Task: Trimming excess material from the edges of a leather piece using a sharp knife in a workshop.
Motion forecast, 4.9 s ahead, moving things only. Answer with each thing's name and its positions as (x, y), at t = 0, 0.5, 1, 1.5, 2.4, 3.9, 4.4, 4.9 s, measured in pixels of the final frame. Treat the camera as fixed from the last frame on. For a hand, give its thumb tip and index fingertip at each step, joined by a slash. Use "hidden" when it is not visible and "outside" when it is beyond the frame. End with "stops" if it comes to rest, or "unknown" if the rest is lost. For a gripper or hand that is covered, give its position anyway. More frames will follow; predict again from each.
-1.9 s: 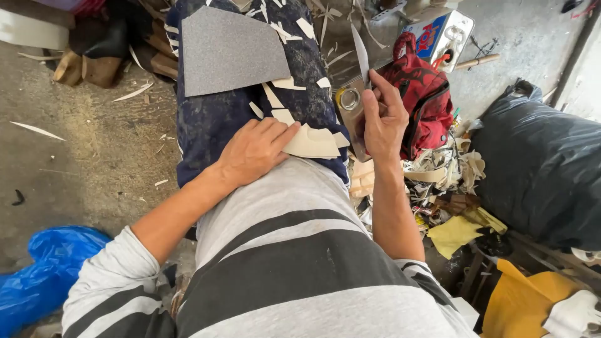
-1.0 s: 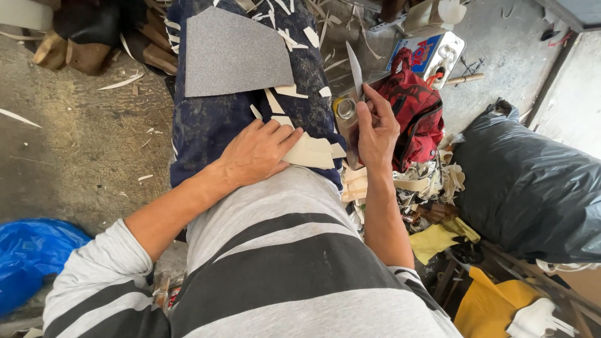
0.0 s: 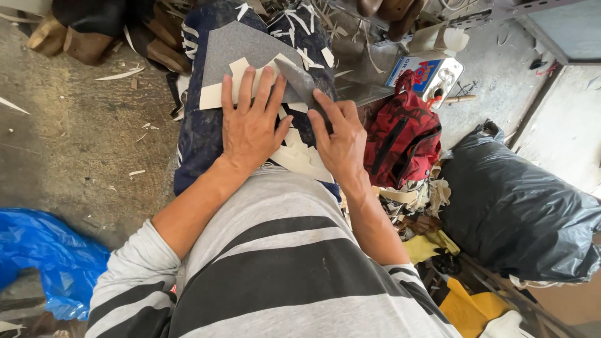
steel skiving knife: (304, 87) (291, 77) (292, 74) (327, 72) (293, 83) (300, 78) (280, 71) (285, 68)
cream leather piece with tab: (249, 86) (243, 80) (243, 80) (246, 59) (249, 49) (259, 63) stops
left hand: (291, 114)/(283, 76) (291, 108)/(280, 77) (292, 106)/(282, 76) (281, 119)/(284, 84) (265, 96)/(280, 81) (279, 117)/(272, 80) (274, 109)/(273, 78) (273, 106)/(277, 77)
right hand: (312, 113)/(317, 92) (300, 99)/(301, 83) (302, 95)/(303, 79) (332, 99)/(341, 75) (307, 102)/(308, 82) (316, 98)/(313, 81) (294, 91)/(291, 73) (297, 89)/(297, 71)

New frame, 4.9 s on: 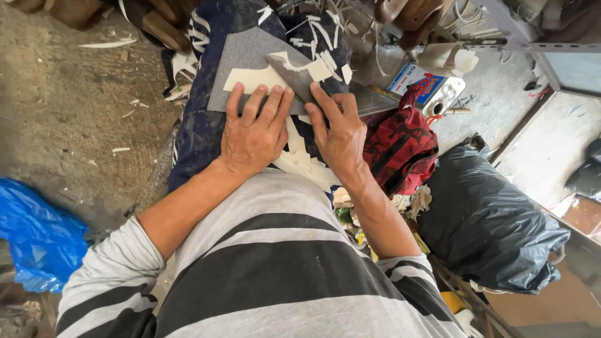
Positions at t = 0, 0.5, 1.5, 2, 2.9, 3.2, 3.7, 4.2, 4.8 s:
steel skiving knife: (301, 82) (319, 79) (330, 67) (314, 95) (321, 75) (318, 96) (291, 95) (276, 82) (293, 86)
cream leather piece with tab: (275, 76) (271, 75) (271, 77) (270, 80) (279, 76) (287, 93) (282, 89) (279, 85) (277, 99)
left hand: (283, 119)/(292, 91) (274, 111)/(296, 88) (272, 112)/(288, 88) (268, 117)/(286, 94) (280, 120)/(287, 92) (289, 130)/(302, 103) (280, 127)/(293, 108) (282, 129)/(289, 109) (275, 117)/(291, 101)
right hand: (311, 106)/(314, 87) (326, 108)/(330, 88) (337, 93)/(341, 73) (328, 113)/(326, 96) (332, 102)/(333, 82) (328, 119)/(329, 98) (302, 119)/(304, 101) (289, 105)/(290, 85) (305, 110)/(306, 91)

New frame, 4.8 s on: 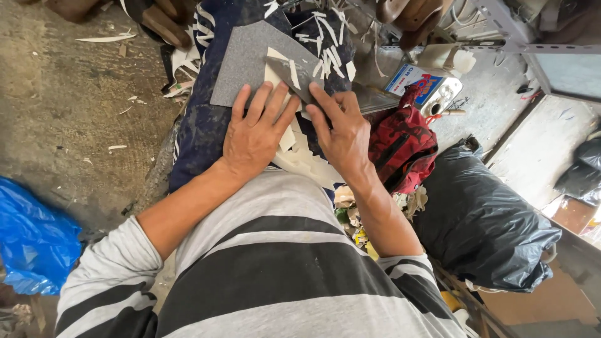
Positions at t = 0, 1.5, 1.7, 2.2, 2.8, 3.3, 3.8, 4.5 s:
steel skiving knife: (300, 82) (413, 100) (408, 108) (388, 135) (371, 124) (324, 101) (315, 87) (328, 105)
cream leather piece with tab: hidden (305, 162) (305, 162) (311, 168) (272, 96) (262, 76) (259, 73) (269, 51)
right hand: (312, 106)/(313, 87) (419, 114)/(409, 105) (414, 123)/(405, 111) (392, 153)/(385, 138) (370, 149)/(374, 132) (329, 128)/(334, 110) (320, 113)/(323, 97) (335, 126)/(341, 106)

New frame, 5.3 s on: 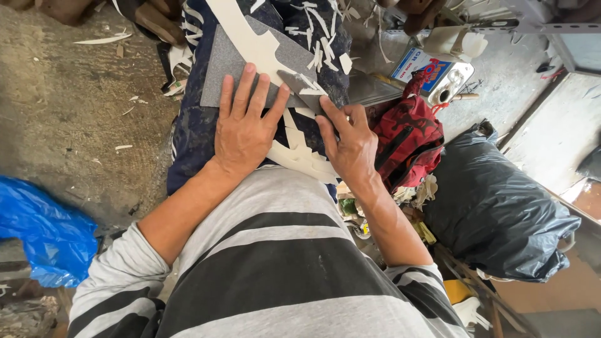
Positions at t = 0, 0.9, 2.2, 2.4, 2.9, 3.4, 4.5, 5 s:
steel skiving knife: (311, 95) (306, 90) (275, 61) (281, 73) (296, 79) (286, 62) (291, 85) (291, 85)
cream leather piece with tab: (258, 51) (259, 60) (258, 61) (258, 68) (259, 67) (258, 65) (262, 66) (270, 72)
left hand: (274, 102)/(287, 88) (279, 114)/(286, 86) (273, 108)/(280, 85) (275, 111)/(281, 86) (271, 112)/(285, 88) (273, 107)/(285, 86) (267, 114)/(279, 92) (281, 124)/(289, 100)
right hand: (320, 118)/(325, 99) (318, 115)/(319, 96) (286, 92)/(289, 72) (290, 96)/(293, 76) (308, 106)/(310, 85) (300, 90)/(302, 71) (306, 105)/(305, 87) (304, 107)/(304, 89)

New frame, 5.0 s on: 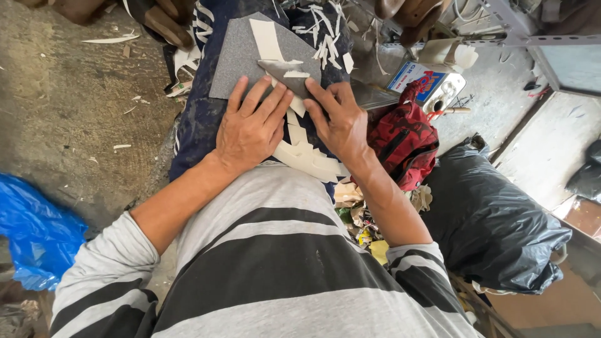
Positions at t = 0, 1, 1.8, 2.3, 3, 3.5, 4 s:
steel skiving knife: (296, 79) (283, 70) (319, 19) (297, 67) (271, 20) (406, 87) (417, 104)
cream leather piece with tab: (276, 68) (284, 66) (283, 74) (277, 78) (274, 62) outside hidden
left hand: (284, 116)/(294, 92) (284, 111)/(294, 94) (280, 100)/(295, 80) (275, 102)/(289, 80) (277, 103)/(292, 83) (372, 6)/outside unknown
right hand: (308, 100)/(308, 83) (296, 96)/(297, 77) (321, 52)/(330, 29) (307, 91)/(308, 72) (291, 58)/(296, 34) (403, 106)/(400, 93) (422, 124)/(412, 112)

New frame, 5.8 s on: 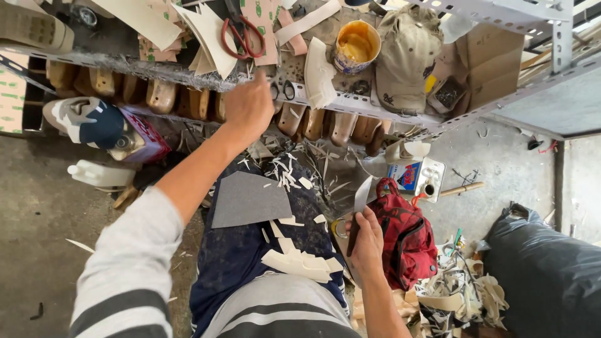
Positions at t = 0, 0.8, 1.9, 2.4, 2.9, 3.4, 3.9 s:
steel skiving knife: (359, 208) (322, 259) (302, 296) (314, 282) (321, 276) (307, 277) (316, 255)
thin metal sharpening rod: hidden (266, 257) (269, 276) (276, 278) (279, 276) (278, 274) (274, 225)
left hand: (264, 93)/(263, 88) (250, 274)/(247, 270) (253, 294)/(250, 285) (257, 294)/(254, 287) (261, 291)/(260, 283) (264, 286)/(263, 279) (268, 233)/(267, 234)
right hand: (359, 213)/(357, 206) (321, 266)/(326, 259) (307, 303)/(311, 301) (308, 301)/(309, 296) (317, 282)/(319, 277) (316, 274)/(316, 271) (318, 258)/(324, 255)

